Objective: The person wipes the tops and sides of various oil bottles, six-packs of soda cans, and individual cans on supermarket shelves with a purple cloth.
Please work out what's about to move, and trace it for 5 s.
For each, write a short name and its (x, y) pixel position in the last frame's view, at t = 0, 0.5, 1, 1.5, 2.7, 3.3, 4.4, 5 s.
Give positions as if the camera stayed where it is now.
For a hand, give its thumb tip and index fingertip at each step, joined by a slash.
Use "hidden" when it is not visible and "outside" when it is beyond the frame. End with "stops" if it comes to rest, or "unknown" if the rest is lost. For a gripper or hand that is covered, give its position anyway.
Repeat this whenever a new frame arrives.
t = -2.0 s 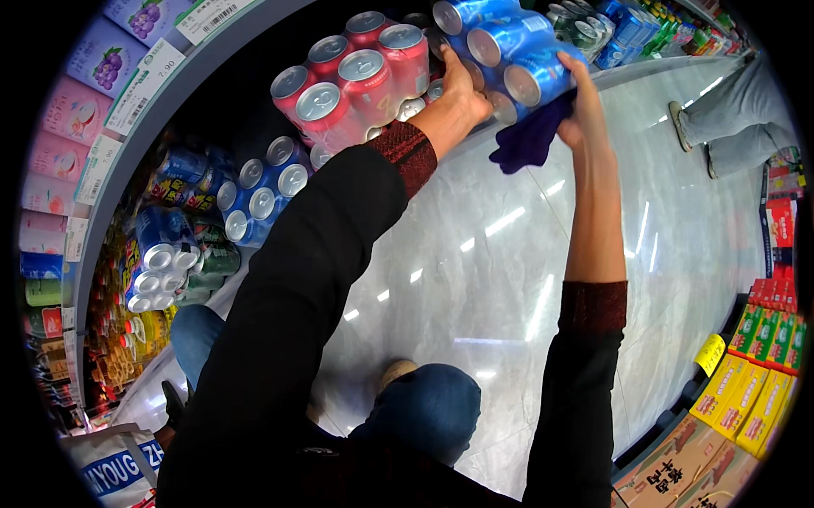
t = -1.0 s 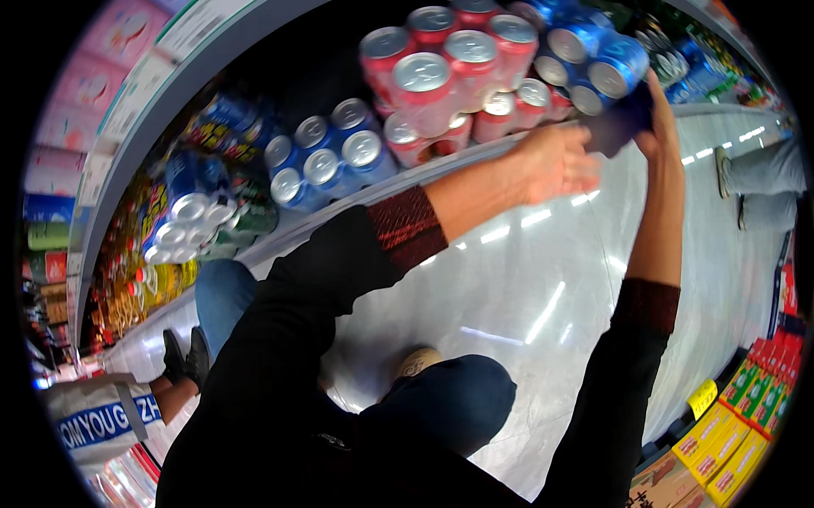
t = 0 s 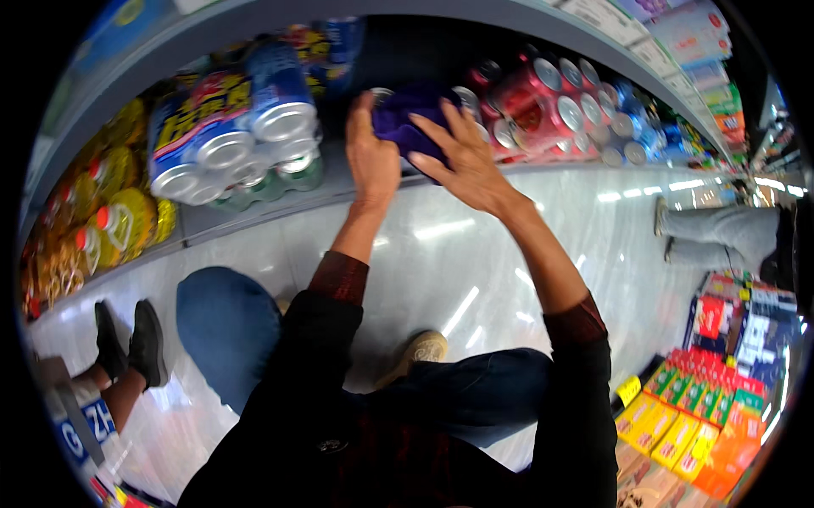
purple cloth: (411, 118) (434, 103) (383, 129) (448, 131) (406, 103) (409, 109) (423, 101) (397, 89)
six-pack of blue cans: (417, 124) (417, 124) (417, 124) (412, 127) (370, 107) (371, 111) (385, 117) (367, 122)
left hand: (382, 121)/(371, 95) (370, 116)/(370, 96) (349, 117)/(361, 94) (383, 124)/(361, 93) (391, 154)/(363, 117) (374, 148)/(347, 113) (381, 172)/(363, 120) (372, 179)/(340, 130)
right hand: (420, 155)/(422, 119) (430, 116)/(436, 90) (388, 126)/(391, 95) (452, 135)/(471, 105) (410, 101)/(423, 86) (393, 99)/(417, 95) (417, 90)/(424, 91) (400, 98)/(414, 85)

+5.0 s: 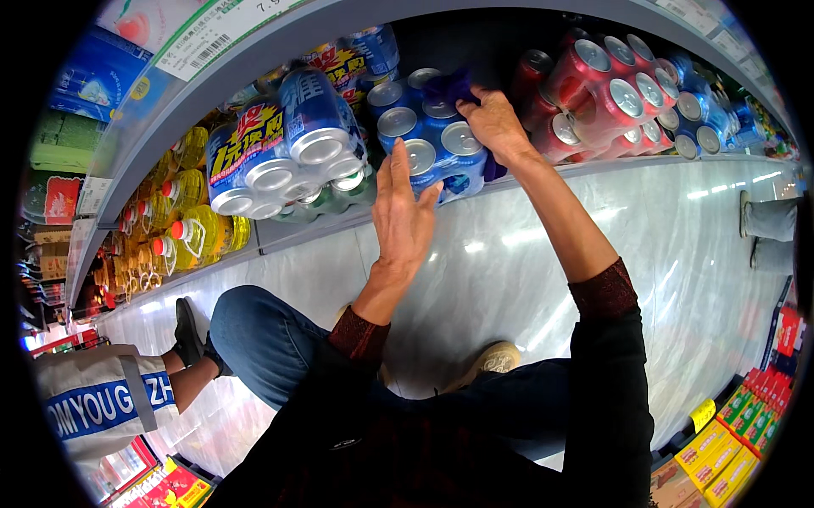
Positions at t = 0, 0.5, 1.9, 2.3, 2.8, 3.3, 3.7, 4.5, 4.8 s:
purple cloth: (455, 94) (433, 90) hidden hidden (475, 96) (475, 84) (457, 80) hidden hidden
six-pack of blue cans: (426, 131) (404, 125) (407, 135) stops
left hand: (435, 188)/(397, 142) (416, 182)/(384, 138) (455, 141)/(428, 100) (459, 140)/(429, 101) (441, 120)/(420, 94) (464, 57)/(453, 71) (454, 48)/(464, 58) (466, 58)/(462, 38) (460, 38)/(457, 21)
right hand: (458, 103)/(474, 89) (439, 100)/(450, 88) (455, 38)/(471, 26) (444, 93)/(449, 72) (468, 123)/(471, 102) (485, 68)/(473, 48) (635, 115)/(615, 87) (626, 271)/(615, 264) (596, 298)/(589, 288)

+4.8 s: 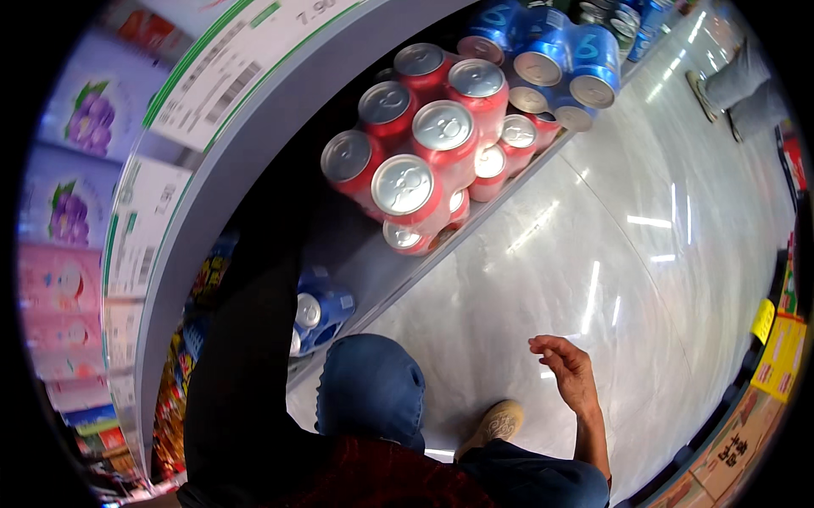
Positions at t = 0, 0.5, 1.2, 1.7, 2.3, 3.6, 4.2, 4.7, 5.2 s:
purple cloth: hidden hidden hidden hidden (382, 252) (366, 257) (489, 100) (487, 49) (529, 65)
six-pack of blue cans: (549, 46) (549, 46) (549, 46) (549, 46) (549, 46) (549, 46) (549, 46) (560, 50) (608, 78)
left hand: (320, 139)/(311, 122) (318, 138)/(311, 121) (326, 168)/(324, 148) (319, 159)/(315, 146) (387, 235)/(373, 209) (361, 233)/(357, 232) (487, 41)/(516, 57) outside (541, 15)/(541, 14)
right hand: (545, 350)/(536, 342) (528, 350)/(520, 340) (517, 341)/(508, 329) (515, 348)/(506, 336) (518, 343)/(508, 328) (515, 354)/(505, 340) (642, 101)/(620, 109) (611, 51)/(582, 63) (664, 98)/(643, 86)

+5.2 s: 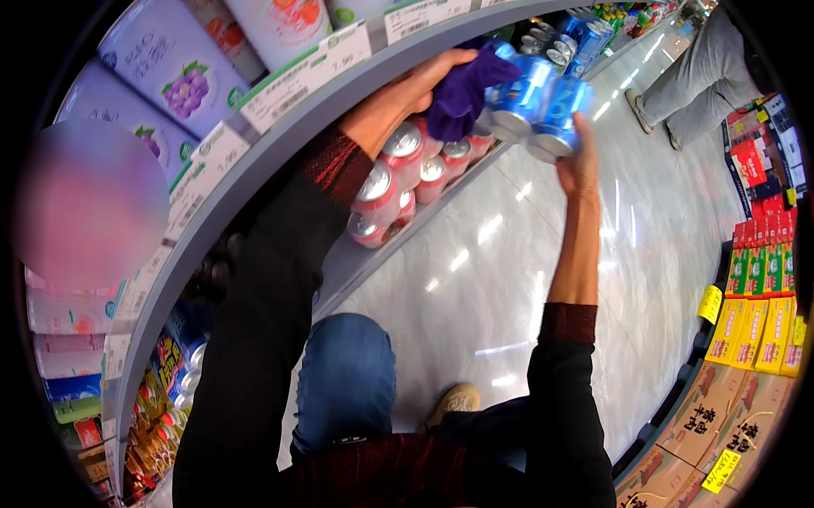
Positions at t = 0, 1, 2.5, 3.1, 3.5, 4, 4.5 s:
purple cloth: (466, 91) (376, 323) (258, 194) (274, 190) (269, 191) (269, 201) (291, 198)
six-pack of blue cans: (528, 99) (430, 335) (303, 251) (310, 240) (299, 233) (309, 255) (309, 255)
six-pack of pink cans: (388, 165) (388, 165) (388, 165) (388, 165) (388, 165) (388, 165) (373, 140)
left hand: (478, 53)/(480, 50) (360, 303)/(387, 253) (237, 143)/(245, 141) (281, 143)/(288, 146) (269, 141)/(275, 143) (266, 142)/(272, 139) (286, 153)/(297, 140)
right hand: (577, 111)/(564, 103) (485, 286)/(439, 270) (356, 251)/(327, 252) (326, 265)/(317, 268) (303, 266)/(317, 253) (349, 267)/(347, 270) (409, 105)/(423, 91)

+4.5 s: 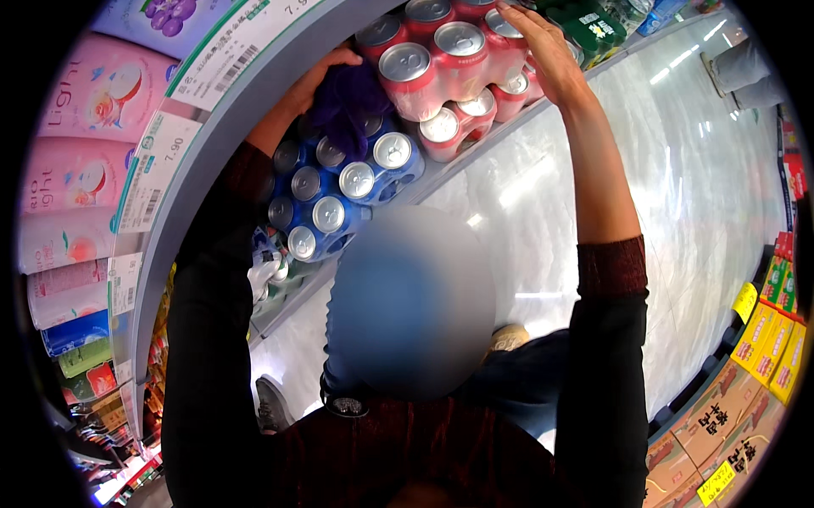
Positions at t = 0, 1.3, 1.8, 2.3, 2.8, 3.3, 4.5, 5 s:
purple cloth: (348, 104) (343, 125) (466, 110) (646, 26) (676, 42) (625, 28) (473, 13) (433, 41)
six-pack of pink cans: (443, 51) (422, 58) (461, 68) (461, 68) (461, 68) (461, 68) (445, 88) (436, 100)
left hand: (345, 56)/(357, 45) (349, 78)/(364, 68) (457, 27)/(473, 17) unknown
right hand: (495, 11)/(504, 4) (478, 18)/(500, 15) (526, 78)/(487, 38) (677, 12)/outside (713, 47)/(706, 16) (655, 26)/(646, 8) (444, 47)/(444, 20) (441, 79)/(427, 62)

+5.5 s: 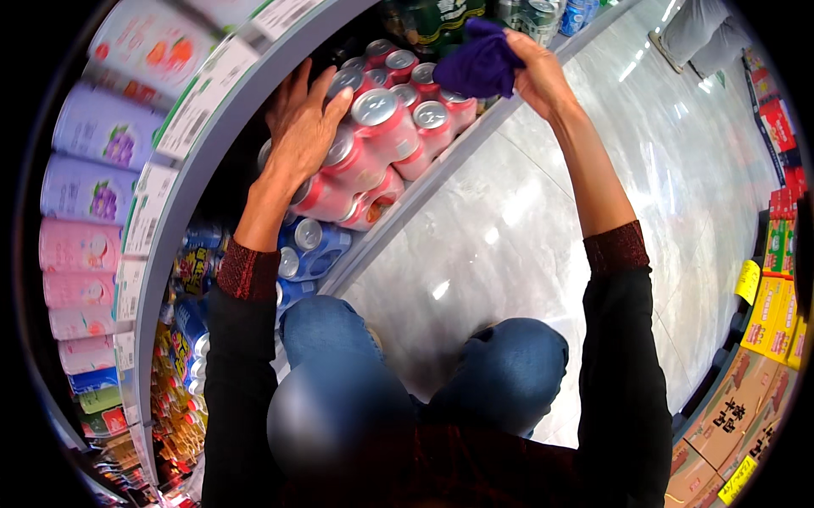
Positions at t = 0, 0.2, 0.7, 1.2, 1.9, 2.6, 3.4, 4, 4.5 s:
purple cloth: (478, 63) (496, 20) (500, 38) (483, 27) (455, 10) (419, 53) (425, 61) (441, 119) (466, 121)
six-pack of pink cans: (341, 150) (346, 146) (356, 141) (357, 132) (350, 131) (353, 132) (354, 136) (358, 144) (367, 144)
left hand: (342, 102)/(329, 76) (355, 110)/(340, 76) (356, 120)/(339, 82) (355, 127)/(339, 84) (360, 128)/(342, 82) (365, 125)/(347, 79) (362, 113)/(344, 77) (355, 107)/(339, 75) (351, 109)/(337, 77)
right hand: (502, 37)/(484, 31) (487, 46)/(481, 31) (473, 67)/(469, 57) outside (400, 29)/(389, 18) (359, 61)/(350, 58) (397, 92)/(383, 83) (434, 146)/(432, 116) (450, 135)/(469, 115)

